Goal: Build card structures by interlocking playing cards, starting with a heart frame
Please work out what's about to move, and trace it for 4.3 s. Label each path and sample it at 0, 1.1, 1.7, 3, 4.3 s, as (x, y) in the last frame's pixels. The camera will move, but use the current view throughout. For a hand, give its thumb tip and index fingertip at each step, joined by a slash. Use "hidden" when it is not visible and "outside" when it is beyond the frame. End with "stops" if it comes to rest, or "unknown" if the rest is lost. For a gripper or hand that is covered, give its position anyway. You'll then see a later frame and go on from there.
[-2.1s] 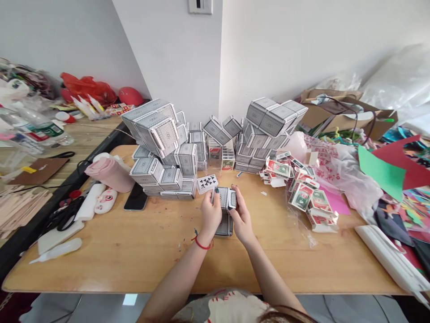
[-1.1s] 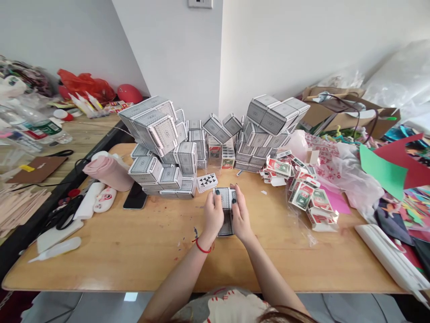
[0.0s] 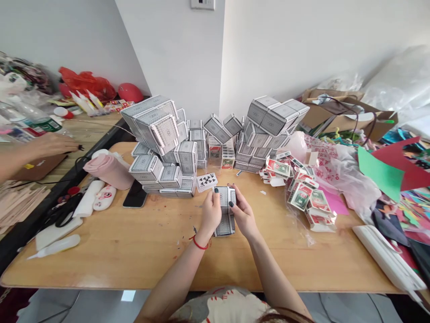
L-shaped playing card block: (225, 211) (221, 213) (218, 220) (220, 227) (221, 212)
left hand: (217, 193)/(220, 200) (215, 192)/(217, 199) (226, 203)/(227, 191) (215, 198)/(221, 194) (225, 212)/(220, 187)
right hand: (232, 203)/(234, 185) (224, 216)/(232, 195) (229, 212)/(230, 202) (236, 201)/(225, 197) (232, 208)/(231, 188)

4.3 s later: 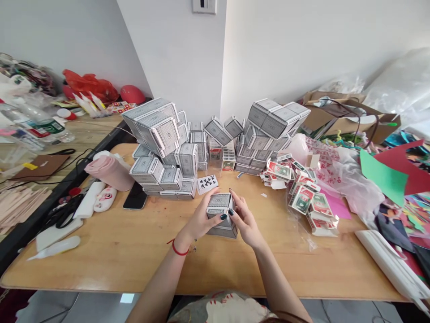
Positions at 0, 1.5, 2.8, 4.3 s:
L-shaped playing card block: (221, 215) (226, 218) (230, 224) (226, 211)
left hand: (225, 216)/(220, 190) (222, 200)/(227, 194) (239, 217)/(231, 192) (217, 197)/(211, 181)
right hand: (232, 211)/(232, 191) (237, 202)/(233, 191) (237, 205)/(233, 196) (245, 207)/(238, 195)

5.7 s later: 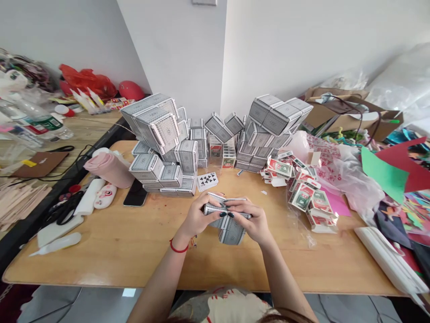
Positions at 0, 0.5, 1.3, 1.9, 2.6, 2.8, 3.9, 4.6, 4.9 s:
L-shaped playing card block: (227, 219) (227, 219) (225, 228) (231, 204) (235, 205) (234, 204) (225, 211) (226, 203) (230, 205)
left hand: (223, 214)/(220, 209) (221, 209)/(220, 209) (223, 204)/(223, 186) (218, 208)/(218, 193) (223, 211)/(218, 189) (220, 206)/(217, 191) (226, 212)/(220, 186) (225, 216)/(217, 191) (230, 219)/(225, 192)
right hand: (233, 215)/(228, 212) (232, 217)/(231, 205) (230, 212)/(226, 193) (232, 207)/(238, 189) (235, 209)/(244, 193) (234, 209)/(244, 193) (231, 211)/(220, 197) unknown

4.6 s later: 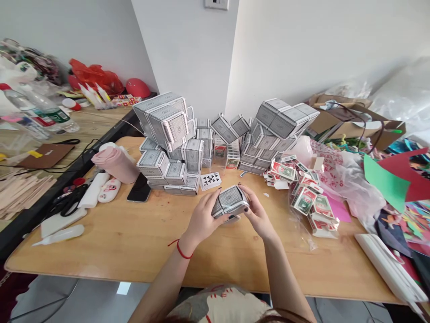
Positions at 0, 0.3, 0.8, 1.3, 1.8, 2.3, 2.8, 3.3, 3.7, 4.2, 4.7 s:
L-shaped playing card block: (230, 203) (234, 204) (236, 202) (234, 210) (227, 214) (225, 212) (226, 213) (222, 210) (228, 210) (226, 207) (226, 206)
left hand: (229, 215)/(222, 190) (234, 218)/(230, 192) (235, 217)/(233, 195) (233, 223)/(233, 200) (227, 205)/(233, 199) (225, 201)/(226, 199) (215, 193)/(220, 189) (211, 200)/(209, 208) (224, 219)/(226, 225) (229, 219)/(217, 239) (227, 235)/(231, 247)

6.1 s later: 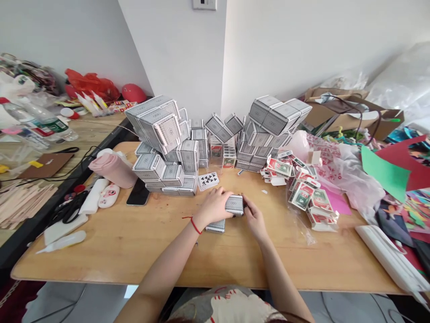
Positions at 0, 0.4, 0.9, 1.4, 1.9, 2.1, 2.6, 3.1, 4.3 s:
L-shaped playing card block: (226, 209) (230, 212) (224, 212) (219, 209) (220, 213) (220, 213) (224, 215) (224, 215) (221, 227)
left hand: (232, 215)/(235, 196) (232, 212)/(227, 188) (222, 210)/(227, 205) (207, 217)/(196, 195) (204, 204)/(208, 202) (203, 202)/(207, 202) (210, 202)/(213, 198) (212, 205)/(216, 198) (214, 204)/(224, 198)
right hand: (245, 208)/(242, 195) (235, 209)/(234, 190) (230, 211)/(228, 210) (247, 217)/(247, 198) (229, 205)/(226, 192) (228, 204)/(225, 193) (227, 201)/(221, 198) (226, 201)/(219, 198) (226, 208)/(227, 210)

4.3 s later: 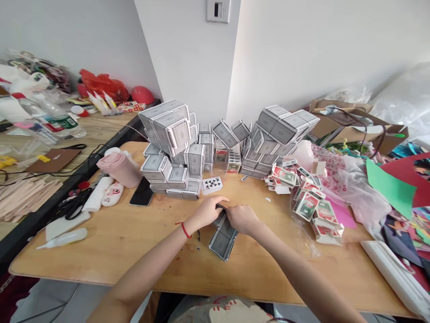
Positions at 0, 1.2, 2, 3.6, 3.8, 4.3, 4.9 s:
L-shaped playing card block: (224, 233) (223, 228) (221, 225) (219, 228) (220, 229) stops
left hand: (218, 209)/(228, 203) (228, 216)/(222, 210) (222, 216)/(225, 211) unknown
right hand: (229, 214)/(230, 216) (236, 210)/(236, 209) (237, 212)/(234, 210) (222, 216)/(224, 218) (222, 216)/(225, 218) (226, 215)/(228, 217) (229, 213)/(230, 215)

